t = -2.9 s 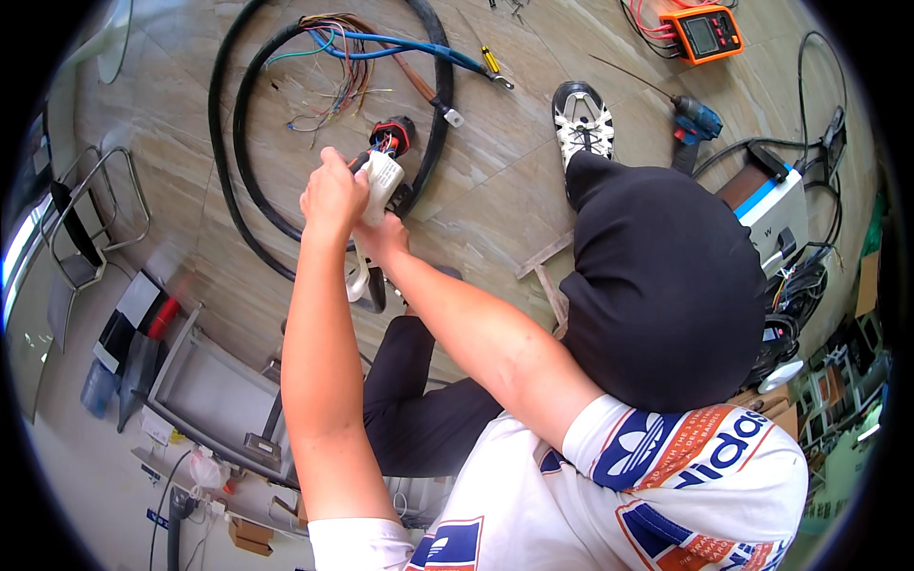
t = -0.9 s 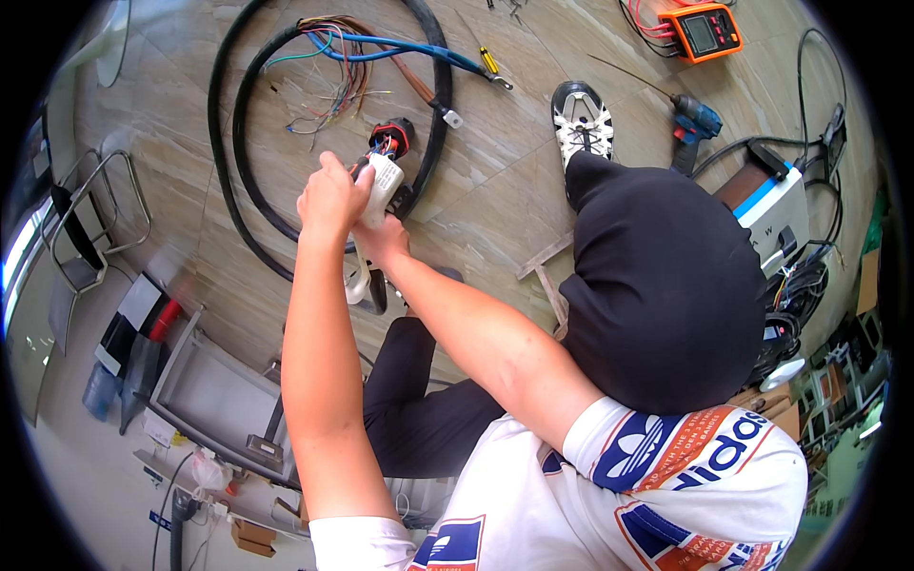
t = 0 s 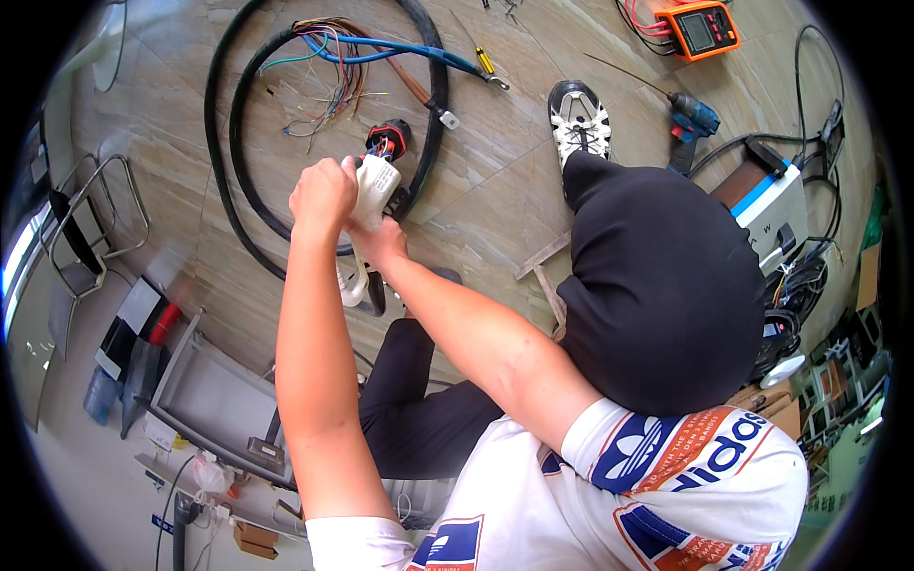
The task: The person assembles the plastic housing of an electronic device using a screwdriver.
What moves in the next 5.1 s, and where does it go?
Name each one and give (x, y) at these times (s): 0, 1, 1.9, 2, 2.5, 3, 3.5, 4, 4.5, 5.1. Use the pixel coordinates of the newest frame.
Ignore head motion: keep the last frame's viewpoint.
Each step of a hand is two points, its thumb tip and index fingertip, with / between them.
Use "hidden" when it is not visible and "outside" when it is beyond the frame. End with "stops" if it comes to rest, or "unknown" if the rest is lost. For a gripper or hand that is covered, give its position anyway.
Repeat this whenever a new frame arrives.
white charging gun with black cable: (371, 197) (363, 202) (357, 218) (356, 216) (343, 195) (452, 124) (427, 122) (462, 98) (457, 95) (450, 106)
orange and black screwdriver: (357, 163) (340, 150) (292, 210) (285, 217) (284, 209) (467, 116) (278, 120) (378, 159) hidden hidden
left hand: (352, 162)/(331, 177) (334, 154)/(328, 175) (309, 207)/(315, 215) (306, 212)/(315, 214) (313, 183)/(319, 180) (485, 118)/(402, 109) (307, 112)/(328, 117) (388, 161)/(381, 164) (386, 85)/(422, 104) (327, 72)/(362, 48)
right hand: (341, 220)/(365, 226) (341, 218)/(368, 227) (339, 232)/(356, 232) (340, 231)/(355, 231) (354, 193)/(334, 209) (463, 112)/(391, 135) (436, 114)/(392, 161) (498, 105)/(435, 141) (484, 102)/(428, 149) (467, 108)/(417, 165)

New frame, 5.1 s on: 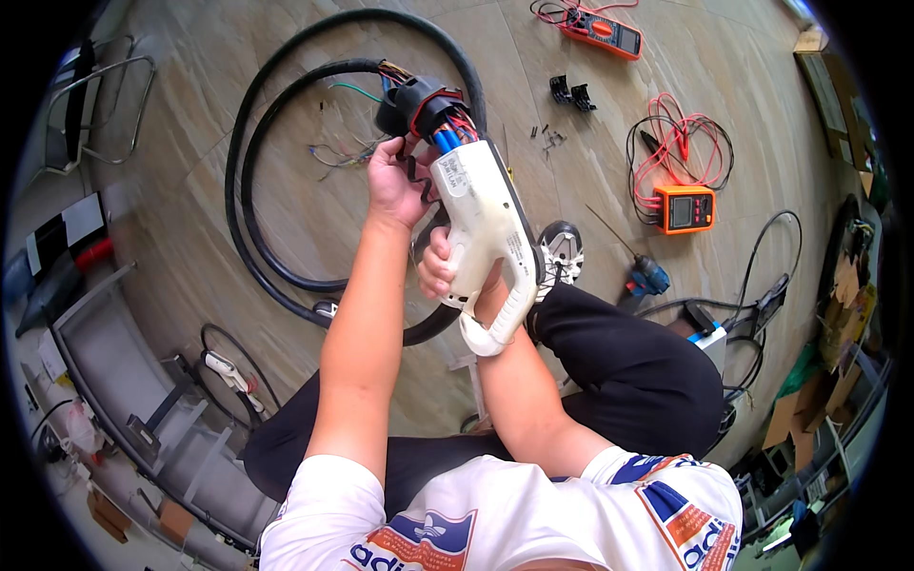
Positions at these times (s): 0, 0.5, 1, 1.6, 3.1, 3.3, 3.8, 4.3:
white charging gun with black cable: (483, 217) (446, 171) (484, 177) (457, 205) (345, 302) (316, 301) (255, 319) (244, 329)
left hand: (396, 133)/(431, 128) (347, 77)/(385, 71) (448, 94)/(444, 86) (380, 137)/(401, 122) (239, 206)/(297, 189) (215, 210)/(260, 192) (225, 299)/(258, 287) (299, 400)/(283, 380)
right hand: (499, 227)/(445, 255) (515, 179)/(456, 181) (516, 189)/(503, 211) (488, 192)/(479, 190) (372, 279)/(311, 300) (319, 279)/(286, 303) (249, 321)/(223, 328) (233, 318)/(222, 324)

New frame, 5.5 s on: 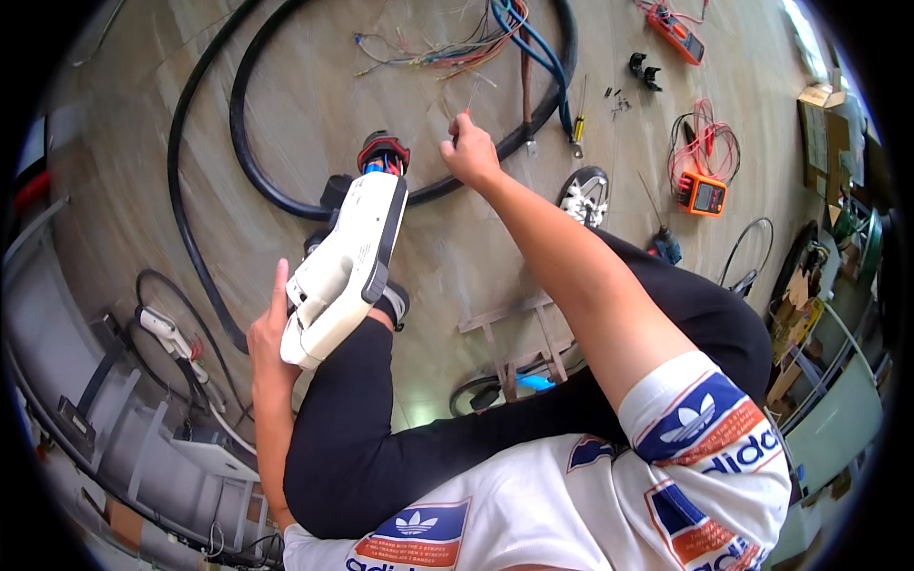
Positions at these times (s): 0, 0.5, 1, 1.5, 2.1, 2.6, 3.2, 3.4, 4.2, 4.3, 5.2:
white charging gun with black cable: (357, 250) (377, 209) (398, 133) (460, 167) (479, 150) (469, 164) (434, 194) (445, 216) (449, 232) (447, 226) (433, 210)
orange and black screwdriver: (464, 117) (531, 101) (566, 113) (553, 166) (361, 166) (371, 161) (321, 210) (365, 187) (456, 185) (451, 182) (319, 181)
left hand: (315, 312)/(279, 259) (324, 274)/(325, 215) (351, 217)/(349, 170) (411, 253)/(404, 174) (386, 209)/(405, 203) (369, 195)/(378, 224) (319, 242)/(322, 261) (351, 219)/(333, 217) (446, 196)/(424, 177) (439, 193)/(419, 175) (301, 207)/(315, 211)
right hand: (447, 144)/(454, 132) (532, 111)/(531, 92) (570, 117)/(564, 104) (553, 188)/(531, 205) (367, 217)/(392, 207) (510, 184)/(503, 198) (401, 242)/(403, 262) (375, 266)/(382, 281) (396, 278)/(403, 290) (387, 275)/(393, 286) (366, 315)/(383, 324)

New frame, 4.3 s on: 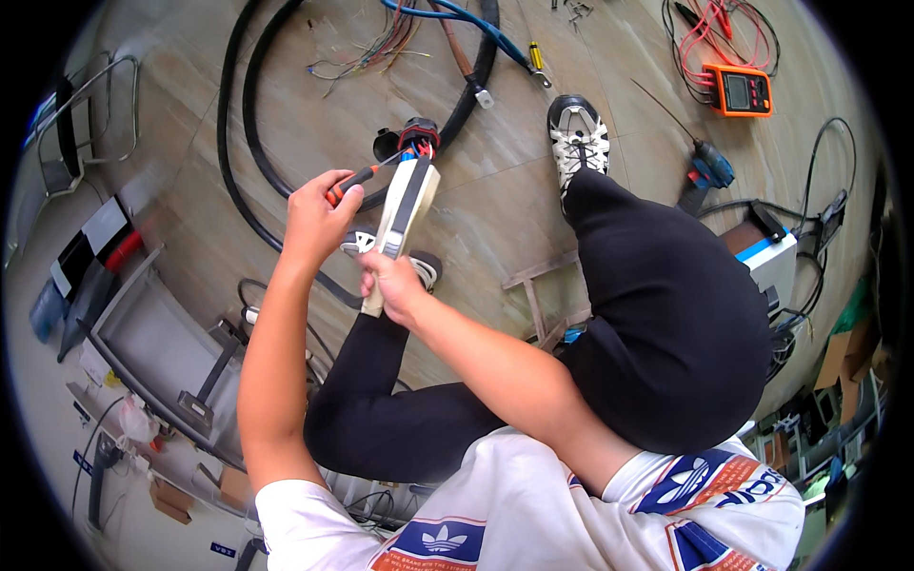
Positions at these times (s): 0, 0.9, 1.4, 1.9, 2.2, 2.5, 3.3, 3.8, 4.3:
white charging gun with black cable: (406, 204) (350, 206) (272, 249) (304, 293) (319, 297) (306, 308) (296, 295) (279, 207) (273, 215)
orange and black screwdriver: (357, 178) (265, 216) (215, 310) (214, 347) (217, 351) (220, 353) (225, 340) (200, 312) (233, 262)
left hand: (357, 189)/(347, 177) (268, 233)/(280, 231) (216, 332)/(232, 308) (220, 371)/(234, 339) (225, 377)/(238, 344) (224, 373)/(238, 347) (226, 360)/(242, 331) (199, 339)/(207, 303) (238, 314)/(232, 279)
right hand: (358, 258)/(365, 266) (314, 295)/(331, 299) (261, 420)/(283, 397) (299, 481)/(308, 457) (301, 488)/(309, 465) (286, 484)/(293, 468) (283, 475)/(291, 457) (208, 343)/(219, 331) (221, 331)/(210, 296)

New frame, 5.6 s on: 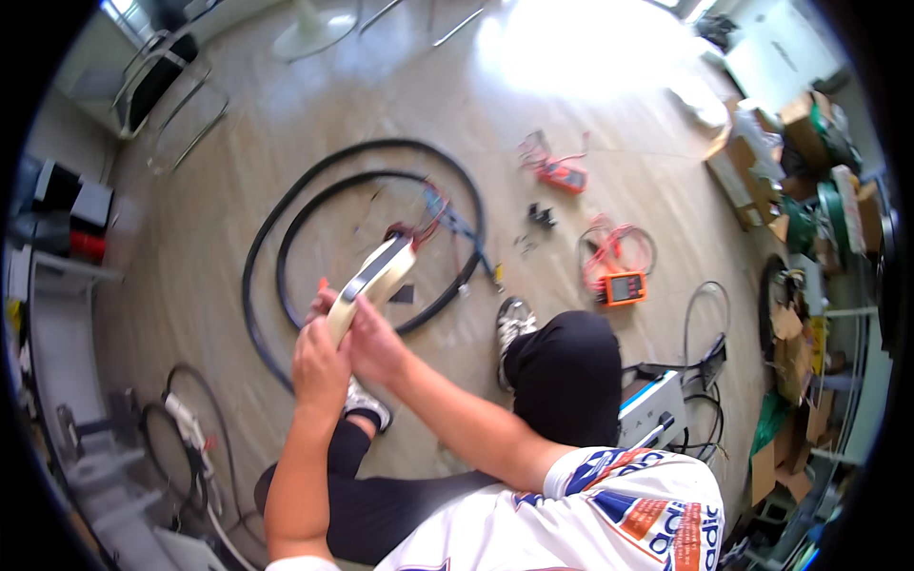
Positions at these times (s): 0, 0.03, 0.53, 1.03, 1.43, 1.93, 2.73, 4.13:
white charging gun with black cable: (374, 278) (376, 277) (385, 287) (375, 301) (397, 300) (404, 303) (369, 266) (296, 311)
orange and black screwdriver: (324, 290) (324, 290) (333, 304) (322, 312) (353, 311) (388, 313) (429, 264) (405, 269)
left hand: (352, 333)/(329, 320) (350, 334)/(327, 321) (335, 341)/(316, 329) (330, 330)/(331, 318) (348, 308)/(356, 305) (386, 330)/(389, 319) (330, 345)/(313, 343) (228, 386)/(220, 382)
right hand: (362, 294)/(323, 294) (361, 296)/(322, 297) (351, 311)/(341, 330) (334, 328)/(323, 337) (380, 313)/(387, 290) (372, 332)/(374, 345) (401, 279)/(401, 288) (397, 239)/(379, 269)

